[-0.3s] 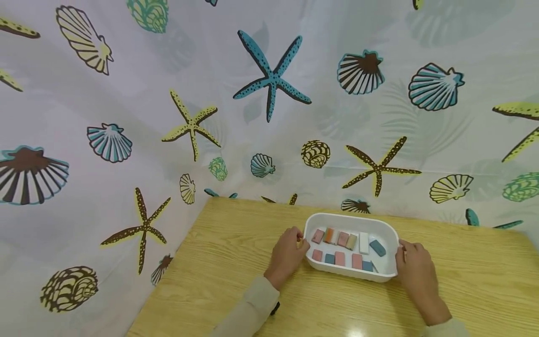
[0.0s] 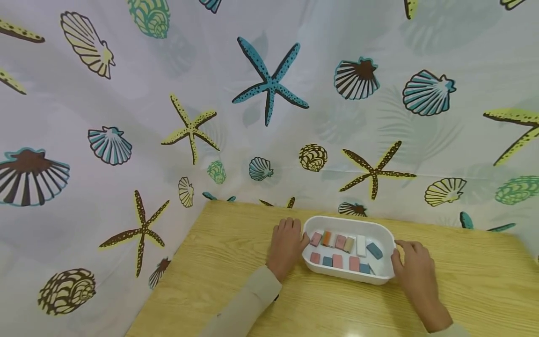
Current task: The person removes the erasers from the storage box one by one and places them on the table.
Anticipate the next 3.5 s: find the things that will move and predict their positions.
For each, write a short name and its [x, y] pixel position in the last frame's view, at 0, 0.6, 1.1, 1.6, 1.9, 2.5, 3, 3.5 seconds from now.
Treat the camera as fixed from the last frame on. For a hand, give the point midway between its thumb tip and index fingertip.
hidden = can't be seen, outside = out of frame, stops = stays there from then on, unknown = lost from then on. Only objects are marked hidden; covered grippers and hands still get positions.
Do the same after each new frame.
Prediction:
blue eraser: [375, 250] [375, 250] [369, 248] [370, 246] [370, 245] [370, 242] [391, 251] [410, 272]
right hand: [390, 242] [371, 246] [366, 246] [368, 249] [368, 248] [369, 248] [390, 257] [407, 272]

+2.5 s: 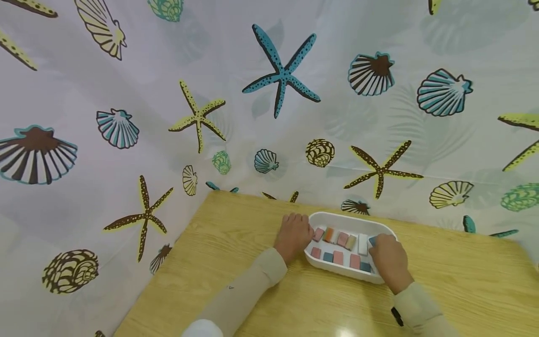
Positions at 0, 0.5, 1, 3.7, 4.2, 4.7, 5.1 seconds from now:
blue eraser: [373, 241] [394, 251] [413, 272] [405, 317] stops
right hand: [371, 246] [393, 256] [409, 272] [399, 300] [384, 268] [372, 255] [364, 251]

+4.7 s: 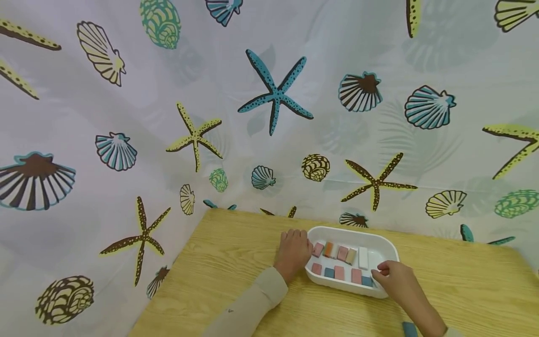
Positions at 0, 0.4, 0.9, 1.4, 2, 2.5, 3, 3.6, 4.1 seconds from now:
long white eraser: [364, 257] [364, 257] [364, 257] [363, 254] [363, 254] [365, 251] [370, 254] [385, 269] [403, 280]
right hand: [372, 266] [364, 263] [360, 263] [360, 261] [360, 260] [363, 258] [369, 260] [384, 273] [399, 284]

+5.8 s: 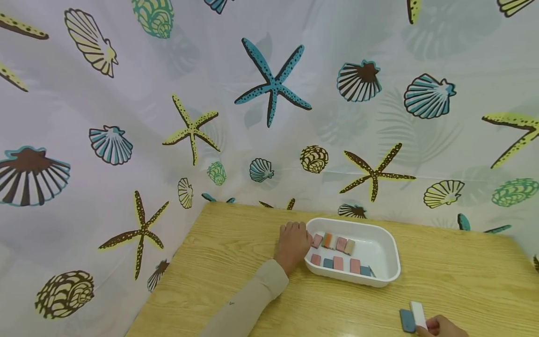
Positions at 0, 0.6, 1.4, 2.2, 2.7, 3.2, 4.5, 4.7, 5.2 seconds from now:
blue eraser: [408, 320] [400, 319] [390, 317] stops
small white eraser: [377, 271] [377, 271] [377, 271] [377, 271] hidden hidden [369, 258] [368, 254] [374, 256]

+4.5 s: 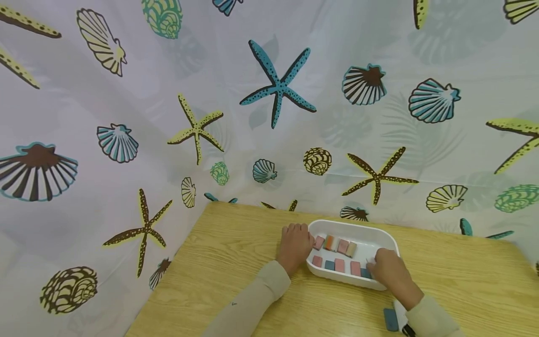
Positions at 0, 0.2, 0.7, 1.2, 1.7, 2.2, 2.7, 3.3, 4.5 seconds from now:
small white eraser: [371, 260] [370, 256] [376, 258] [379, 277] [380, 305] [381, 313] stops
right hand: [369, 261] [369, 257] [375, 255] [377, 271] [376, 294] [377, 302] [378, 307] [377, 305] [372, 282]

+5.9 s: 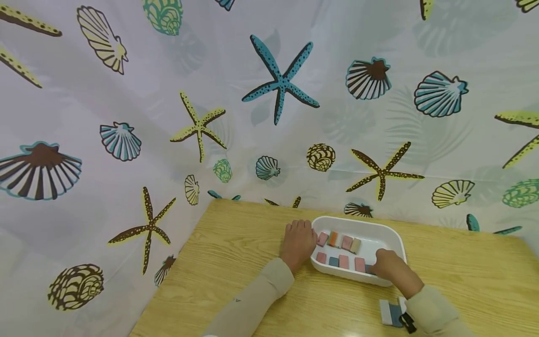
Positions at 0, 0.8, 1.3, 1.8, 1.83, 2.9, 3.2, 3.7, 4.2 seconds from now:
blue eraser: [369, 269] [367, 268] [367, 269] [367, 268] [366, 268] [373, 256] [375, 261] [378, 277] [378, 297]

